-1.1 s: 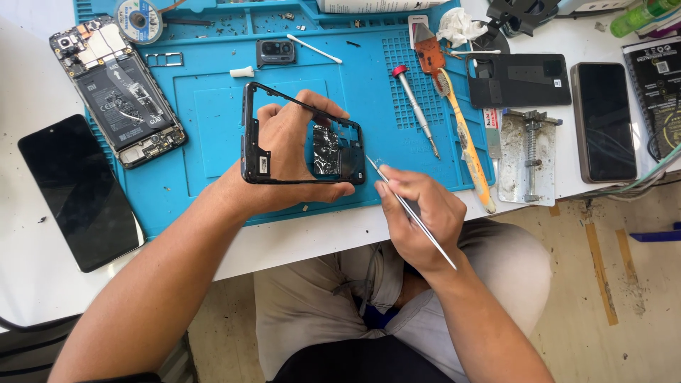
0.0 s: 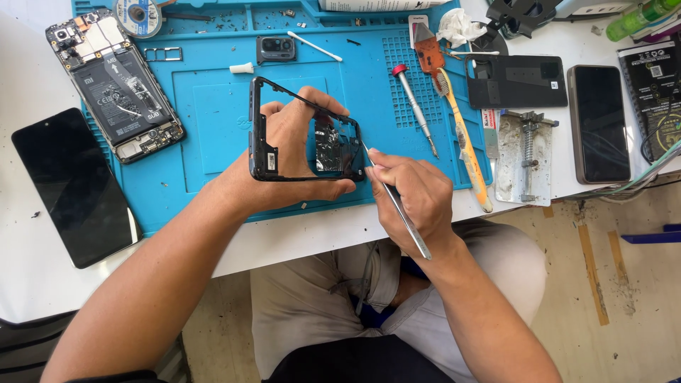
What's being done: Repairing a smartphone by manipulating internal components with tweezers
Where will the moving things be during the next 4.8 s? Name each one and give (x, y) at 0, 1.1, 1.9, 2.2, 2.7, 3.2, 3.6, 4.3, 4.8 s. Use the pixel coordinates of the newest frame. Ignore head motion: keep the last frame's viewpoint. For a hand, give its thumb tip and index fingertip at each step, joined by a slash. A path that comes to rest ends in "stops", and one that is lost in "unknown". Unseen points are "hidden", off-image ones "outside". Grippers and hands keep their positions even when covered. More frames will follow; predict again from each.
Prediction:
black phone midframe: (306, 132) (302, 130) (303, 130) (305, 130) (302, 133) (303, 132) (300, 133) (296, 124) (296, 123)
metal tweezers: (399, 206) (407, 202) (406, 202) (399, 196) (406, 198) (394, 190) (419, 186) (413, 190) (402, 191)
left hand: (351, 192)/(340, 117) (351, 192)/(337, 115) (351, 191)/(336, 116) (351, 191)/(336, 116) (350, 192)/(335, 118) (350, 189)/(335, 117) (347, 194)/(335, 115) (345, 187)/(330, 104) (347, 184)/(329, 104)
right hand: (369, 171)/(378, 178) (372, 170)/(384, 174) (373, 172)/(384, 178) (367, 163)/(377, 170) (372, 167)/(382, 174) (365, 155)/(373, 161) (380, 158)/(395, 157) (381, 163)/(390, 169) (374, 164)/(381, 170)

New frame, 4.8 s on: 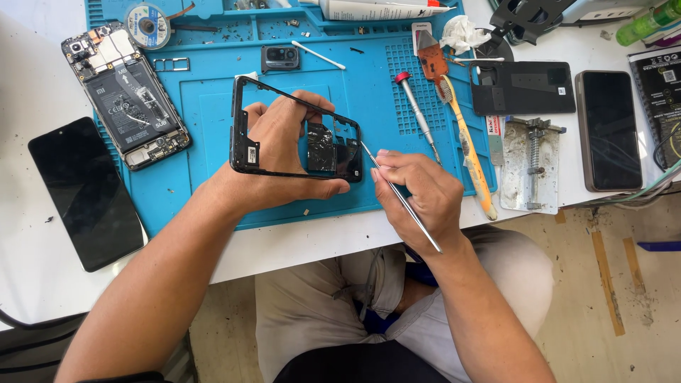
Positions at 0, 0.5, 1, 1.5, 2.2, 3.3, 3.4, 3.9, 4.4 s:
black phone midframe: (297, 131) (297, 131) (325, 99) (304, 95) (293, 92) (294, 104) (279, 91) (275, 103) (289, 123)
metal tweezers: (402, 199) (395, 192) (388, 200) (384, 199) (376, 193) (368, 188) (382, 188) (429, 198) (439, 201)
left hand: (347, 191)/(330, 113) (348, 190)/(328, 112) (342, 168)/(346, 113) (341, 148)/(316, 178) (339, 145)/(317, 177) (344, 152)/(323, 186) (335, 147)/(309, 178) (359, 155)/(343, 185) (365, 175)/(343, 195)
right hand: (374, 171)/(381, 177) (370, 164)/(375, 164) (366, 168)/(372, 174) (360, 166)/(366, 175) (354, 158)/(361, 170) (348, 150)/(353, 160) (352, 150)/(362, 161) (402, 156)/(403, 141) (395, 150)/(388, 150)

